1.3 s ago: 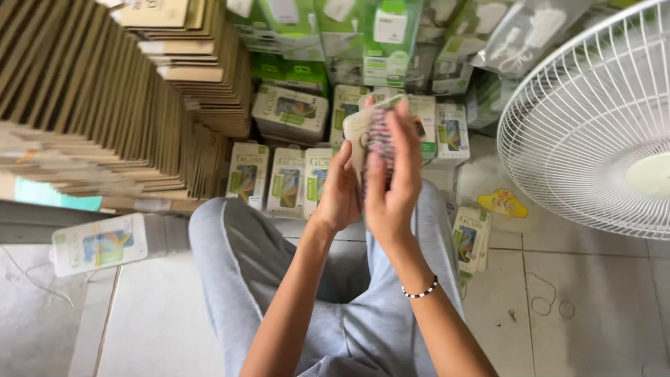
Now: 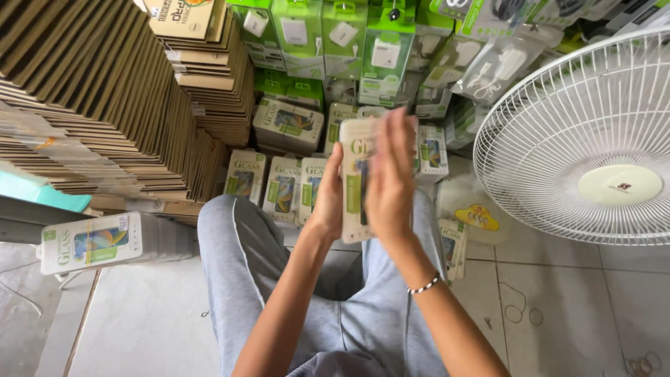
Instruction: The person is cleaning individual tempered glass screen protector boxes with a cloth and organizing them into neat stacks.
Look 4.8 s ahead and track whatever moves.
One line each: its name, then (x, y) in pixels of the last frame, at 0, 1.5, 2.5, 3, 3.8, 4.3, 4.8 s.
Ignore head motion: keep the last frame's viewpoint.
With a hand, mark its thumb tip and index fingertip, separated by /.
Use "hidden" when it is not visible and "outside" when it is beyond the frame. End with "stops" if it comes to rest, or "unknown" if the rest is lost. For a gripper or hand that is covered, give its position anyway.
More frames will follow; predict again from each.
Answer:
red and white checkered cloth: (381, 147) (368, 148) (366, 175) (344, 182) (348, 214) (370, 218) (361, 231)
white and green tempered glass box: (364, 178) (369, 168) (331, 162) (357, 162) (346, 167) (369, 184) (335, 170)
left hand: (335, 149)/(374, 143) (330, 150)/(378, 153) (297, 140)/(344, 119) (299, 161)/(370, 156) (311, 134)/(360, 137) (339, 153)/(387, 156) (303, 145)/(327, 144)
right hand: (375, 160)/(379, 125) (349, 164)/(347, 130) (357, 207)/(354, 177) (348, 208)/(336, 183) (345, 236)/(333, 217) (381, 183)/(367, 158) (370, 198)/(372, 192)

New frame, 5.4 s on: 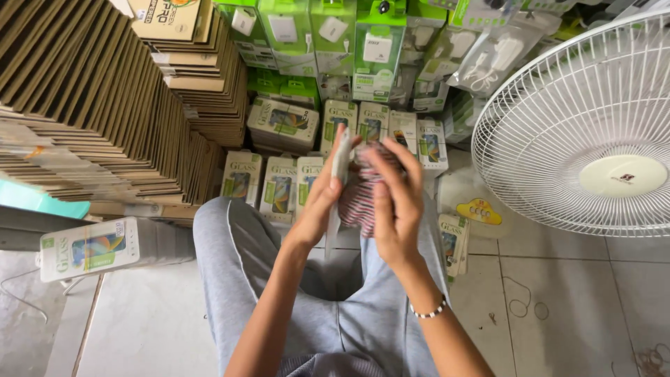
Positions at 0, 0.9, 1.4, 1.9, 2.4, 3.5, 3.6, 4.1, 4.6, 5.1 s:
red and white checkered cloth: (363, 191) (322, 230) (335, 214) (449, 245) (440, 270) (395, 121) (411, 115) (380, 146) (333, 125) (317, 131)
white and green tempered glass box: (338, 178) (309, 177) (312, 193) (307, 191) stops
white and green tempered glass box: (450, 244) (450, 244) (450, 244) (450, 244) (460, 225) (354, 185) (349, 189) (354, 181) (343, 186) (341, 155)
left hand: (337, 180)/(337, 129) (298, 168)/(300, 153) (308, 184)/(301, 163) (454, 191)/(453, 187) (446, 239)/(434, 234) (327, 175)/(369, 177) (322, 176)/(364, 176) (324, 169)/(364, 168) (322, 169)/(348, 158) (306, 158)/(332, 142)
right hand: (382, 178)/(381, 149) (316, 211)/(320, 190) (335, 190)/(337, 188) (461, 221)/(460, 220) (454, 248)/(456, 245) (397, 128)/(396, 109) (399, 122)/(399, 102) (381, 140)/(389, 115) (354, 147)/(343, 112) (337, 165)/(327, 129)

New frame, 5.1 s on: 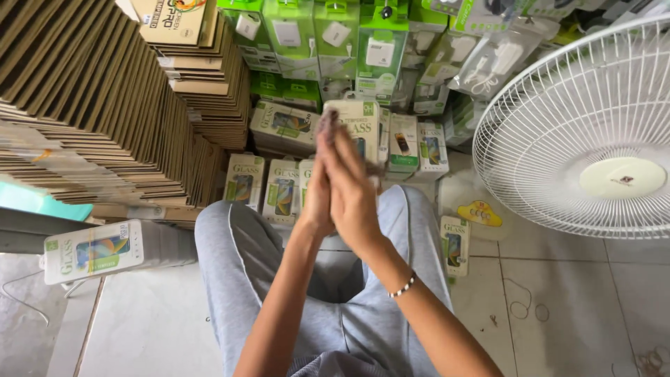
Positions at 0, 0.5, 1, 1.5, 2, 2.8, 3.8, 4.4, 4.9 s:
red and white checkered cloth: (331, 128) (344, 165) (359, 194) (342, 121) (339, 221) (380, 113) (350, 173) (374, 157) (335, 144)
white and green tempered glass box: (353, 152) (333, 168) (333, 167) (346, 185) (329, 166) (359, 170) (322, 158) (343, 176) (351, 181)
left hand: (317, 155)/(342, 140) (298, 160)/(340, 150) (297, 156)/(343, 138) (319, 161)/(350, 147) (295, 149)/(338, 142) (330, 162)/(367, 169) (319, 154)/(309, 131) (330, 170)/(350, 154) (327, 174)/(355, 169)
right hand: (349, 162)/(340, 126) (358, 195)/(342, 165) (371, 225)/(360, 198) (353, 157)/(338, 127) (340, 244)/(323, 222) (388, 137)/(380, 100) (364, 191)/(349, 165) (388, 171)/(378, 140) (359, 167)/(340, 150)

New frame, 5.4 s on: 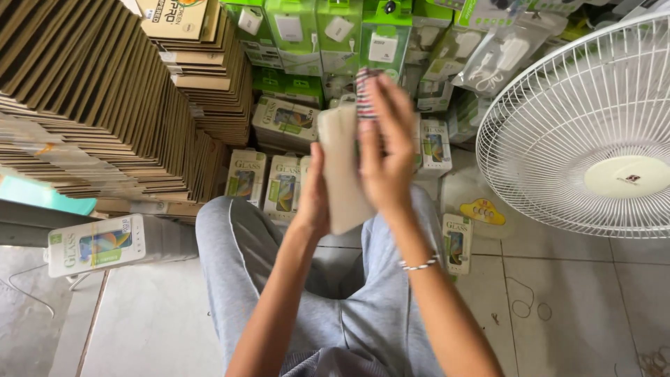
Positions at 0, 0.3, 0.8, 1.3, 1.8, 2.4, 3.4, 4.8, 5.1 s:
red and white checkered cloth: (366, 96) (312, 147) (353, 162) (348, 221) (447, 230) (463, 310) (382, 156) (312, 117) (327, 122)
white and green tempered glass box: (348, 168) (332, 149) (333, 194) (320, 189) (310, 191) stops
white and green tempered glass box: (456, 244) (456, 244) (456, 244) (456, 244) (455, 247) (455, 249) (352, 133) (354, 157) (340, 162)
left hand: (312, 148)/(356, 144) (285, 148)/(331, 140) (317, 176)/(345, 168) (312, 191)/(309, 160) (356, 174)/(359, 155) (440, 266)/(437, 253) (348, 163)/(367, 146) (316, 157)/(332, 158) (308, 156)/(344, 146)
right hand: (366, 120)/(371, 85) (324, 188)/(310, 156) (343, 198)/(341, 168) (331, 177)/(340, 182) (446, 190)/(452, 185) (461, 282)/(470, 277) (387, 150)/(402, 128) (326, 162)/(302, 126) (334, 170)/(320, 128)

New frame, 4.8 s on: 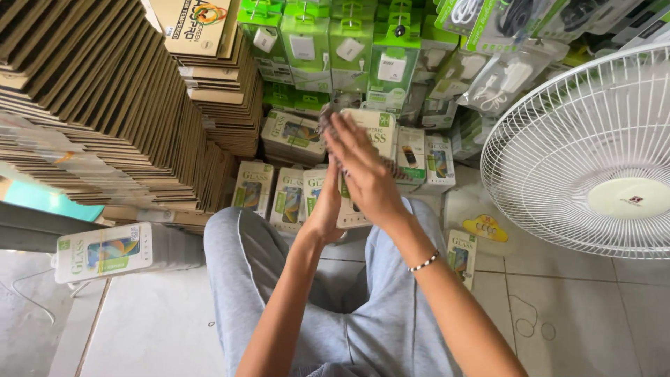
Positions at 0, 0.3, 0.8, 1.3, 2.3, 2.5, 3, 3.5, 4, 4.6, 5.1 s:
red and white checkered cloth: (331, 124) (344, 129) (327, 193) (357, 136) (386, 199) (388, 185) (370, 129) (366, 131) (349, 174) (359, 220) (334, 244)
white and green tempered glass box: (366, 162) (355, 166) (335, 156) (353, 184) (365, 165) (374, 169) (366, 191) (360, 196) (339, 203) (313, 195) (330, 202)
left hand: (329, 162)/(342, 164) (324, 160)/(355, 153) (301, 152)/(352, 140) (333, 170)/(365, 163) (354, 165)/(368, 164) (362, 168)/(366, 150) (356, 172)/(383, 167) (345, 176)/(370, 173) (321, 183)/(348, 174) (326, 188)/(290, 168) (331, 200)/(305, 183)
right hand: (342, 166)/(323, 132) (349, 174)/(338, 134) (345, 226)/(331, 192) (367, 167)/(356, 128) (395, 222)/(391, 191) (406, 199)/(390, 168) (391, 152)/(370, 125) (381, 161)/(368, 123) (353, 209)/(337, 177) (370, 209)/(371, 195) (341, 191)/(337, 188)

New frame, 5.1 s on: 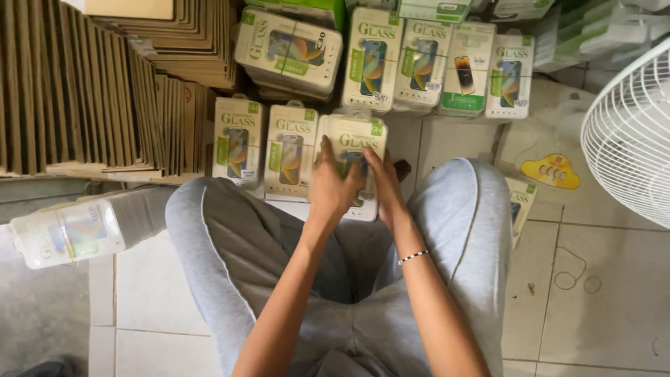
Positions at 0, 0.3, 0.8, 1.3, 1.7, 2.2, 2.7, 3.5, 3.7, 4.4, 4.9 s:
white and green tempered glass box: (353, 165) (371, 171) (392, 189) (399, 195) (403, 191) (391, 191) (365, 200) (349, 213) stops
stack of tempered glass boxes: (349, 170) (357, 170) (360, 182) (367, 192) (362, 194) (355, 188) (339, 185) (330, 209) (334, 207) stops
left hand: (355, 163)/(322, 137) (374, 175)/(339, 146) (393, 193)/(360, 160) (344, 184)/(324, 161) (358, 191)/(324, 166) (375, 197)/(329, 156) (350, 211)/(317, 145) (338, 219)/(339, 150) (338, 219)/(337, 147) stops
right hand: (369, 152)/(365, 141) (382, 165)/(374, 162) (405, 183)/(398, 177) (406, 187)/(400, 179) (409, 189)/(402, 177) (400, 190)/(392, 176) (368, 201)/(380, 165) (357, 217)/(379, 173) (359, 216)/(378, 174) (360, 213)/(376, 183) (359, 213)/(377, 187)

